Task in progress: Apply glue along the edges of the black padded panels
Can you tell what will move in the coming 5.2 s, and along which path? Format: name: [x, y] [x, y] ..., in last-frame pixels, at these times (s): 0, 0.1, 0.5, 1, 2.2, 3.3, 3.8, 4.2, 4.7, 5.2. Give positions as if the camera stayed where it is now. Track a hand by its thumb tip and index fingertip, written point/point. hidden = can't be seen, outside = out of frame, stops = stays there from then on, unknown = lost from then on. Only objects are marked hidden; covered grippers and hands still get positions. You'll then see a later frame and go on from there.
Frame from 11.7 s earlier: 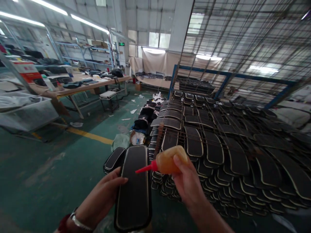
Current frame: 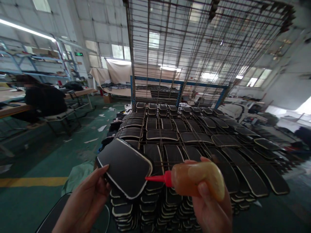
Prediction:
amber glue bottle with red nozzle: [193, 179] [190, 184] [192, 174] [185, 154] hidden [183, 159] [187, 167] [186, 166] [178, 177] [172, 197]
black padded panel with pale edging: [124, 167] [124, 166] [122, 169] [101, 167] [117, 173] [107, 207] [109, 207] [111, 206] [114, 206] [109, 210]
left hand: [109, 168]/[110, 160] [108, 169]/[110, 159] [106, 173]/[107, 165] [96, 178]/[93, 172] [116, 198]/[117, 191] [94, 213]/[107, 175] unknown
right hand: [201, 180]/[203, 161] [199, 185]/[200, 163] [198, 176]/[202, 158] [189, 150]/[186, 147] unknown

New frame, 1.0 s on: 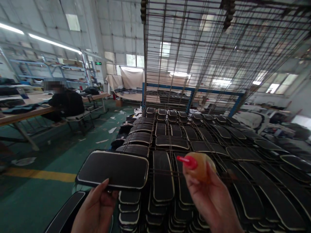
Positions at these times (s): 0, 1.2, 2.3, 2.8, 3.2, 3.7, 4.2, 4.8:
amber glue bottle with red nozzle: [199, 166] hidden [198, 172] [203, 181] [201, 180] [192, 191] [187, 213] [189, 221]
black padded panel with pale edging: [114, 170] [128, 178] [119, 212] [121, 212] [124, 213] [126, 213] [122, 216] [123, 191]
left hand: [109, 181]/[107, 175] [127, 205]/[128, 197] [108, 217]/[120, 179] unknown

